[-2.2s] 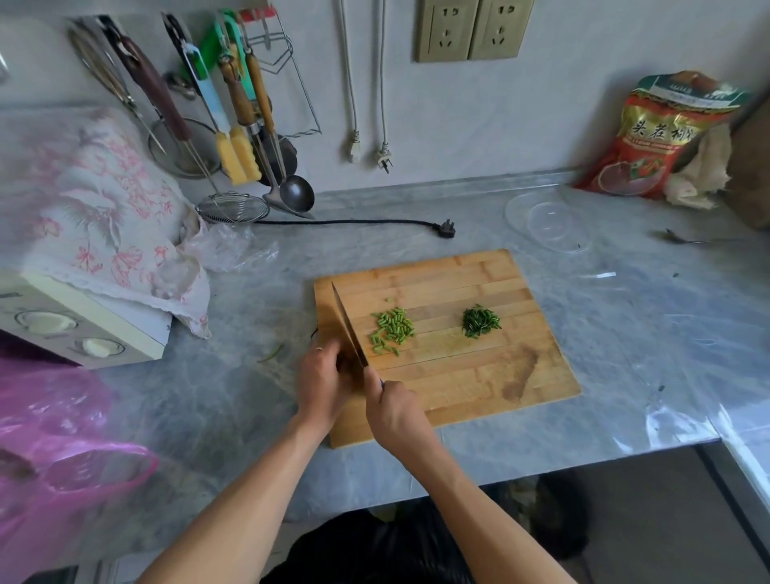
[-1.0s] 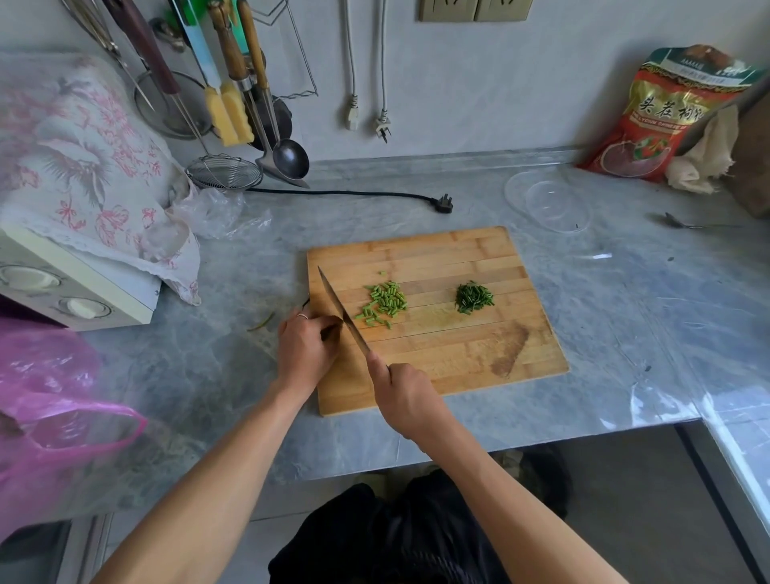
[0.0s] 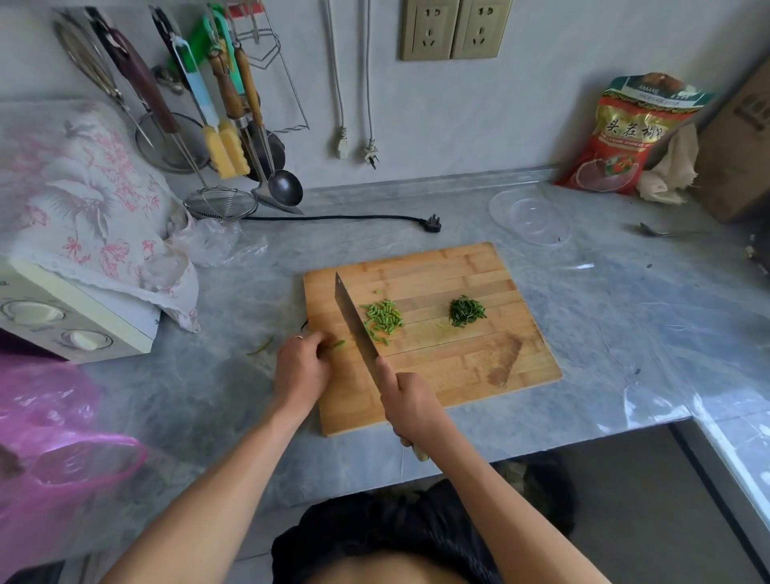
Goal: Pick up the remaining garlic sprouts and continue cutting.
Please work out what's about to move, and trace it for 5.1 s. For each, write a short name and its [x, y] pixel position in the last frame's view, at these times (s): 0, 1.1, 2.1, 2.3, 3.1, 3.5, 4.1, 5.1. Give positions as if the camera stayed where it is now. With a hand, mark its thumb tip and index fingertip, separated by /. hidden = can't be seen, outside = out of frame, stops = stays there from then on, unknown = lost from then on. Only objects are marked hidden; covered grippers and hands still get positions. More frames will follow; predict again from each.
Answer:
cleaver with blue handle: [366, 343] [358, 338] [349, 337] [348, 341] [345, 340] [342, 341] [350, 338] [340, 351]
right hand: [377, 355]/[390, 403] [366, 352]/[367, 391] [362, 361]/[379, 399] [360, 363]/[373, 399] [357, 359]/[372, 401] [357, 363]/[380, 400] [359, 348]/[369, 398] [396, 367]/[371, 364]

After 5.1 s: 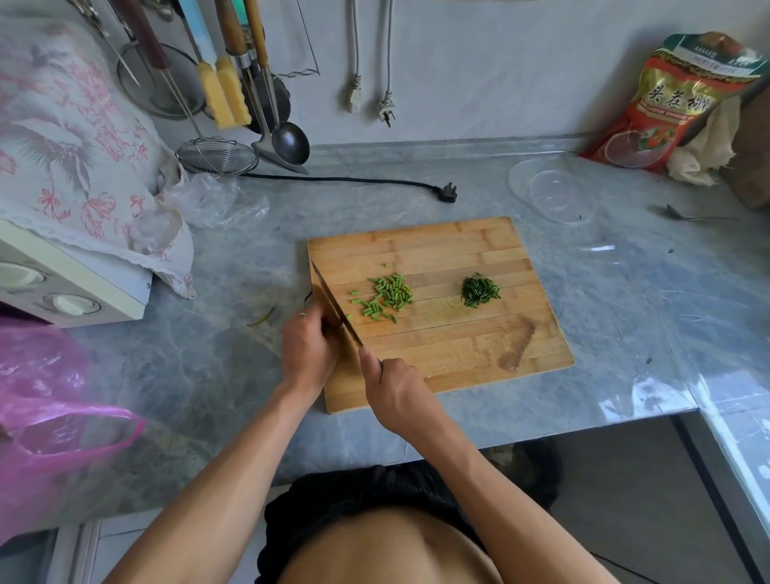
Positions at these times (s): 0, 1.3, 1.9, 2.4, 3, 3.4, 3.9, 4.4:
cleaver with blue handle: [348, 329] [408, 300] [418, 290] [415, 299] [430, 300] [411, 296] [379, 318] [425, 296]
left hand: [327, 326]/[335, 320] [346, 313]/[349, 293] [394, 299]/[369, 266] [393, 295]/[385, 274] [407, 310]/[395, 273] unknown
right hand: [407, 349]/[379, 344] [420, 316]/[428, 368] [430, 311]/[443, 354] [436, 321]/[433, 349] [444, 318]/[444, 359] [426, 316]/[428, 361] [398, 321]/[401, 369] [446, 306]/[444, 357]

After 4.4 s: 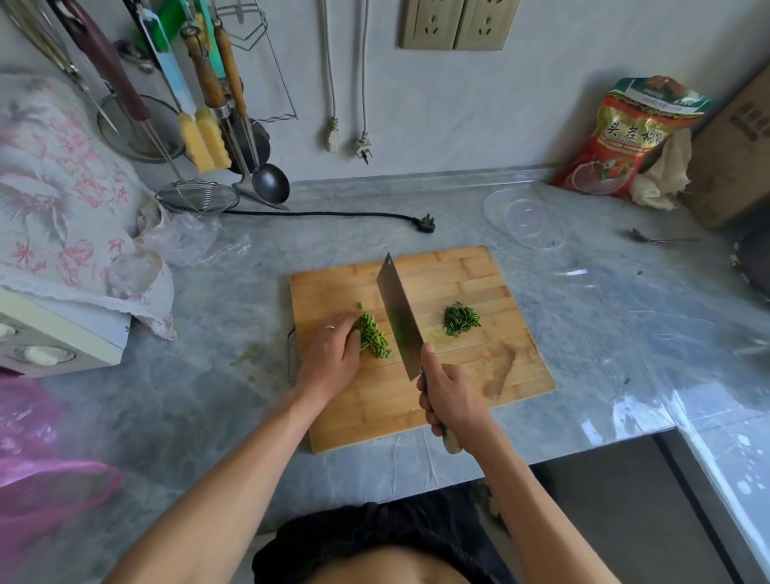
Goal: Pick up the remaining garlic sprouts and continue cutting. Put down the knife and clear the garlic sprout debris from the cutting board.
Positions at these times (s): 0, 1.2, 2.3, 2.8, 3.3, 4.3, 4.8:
cleaver with blue handle: [405, 330] [426, 334] [550, 308] stops
thin garlic sprout scrap: [244, 355] [244, 355] [244, 355] [244, 355] [243, 353] [391, 427] [624, 535]
left hand: [354, 331]/[359, 315] [378, 336]/[369, 317] [504, 341]/[514, 342] [324, 391]/[326, 387] [244, 360]/[238, 348] [382, 419]/[388, 424] [562, 496]/[572, 505]
right hand: [425, 341]/[426, 392] [447, 352]/[447, 402] [574, 345]/[574, 348] [433, 349]/[435, 349] [342, 371]/[351, 377] [405, 430]/[401, 430] [638, 542]/[629, 539]

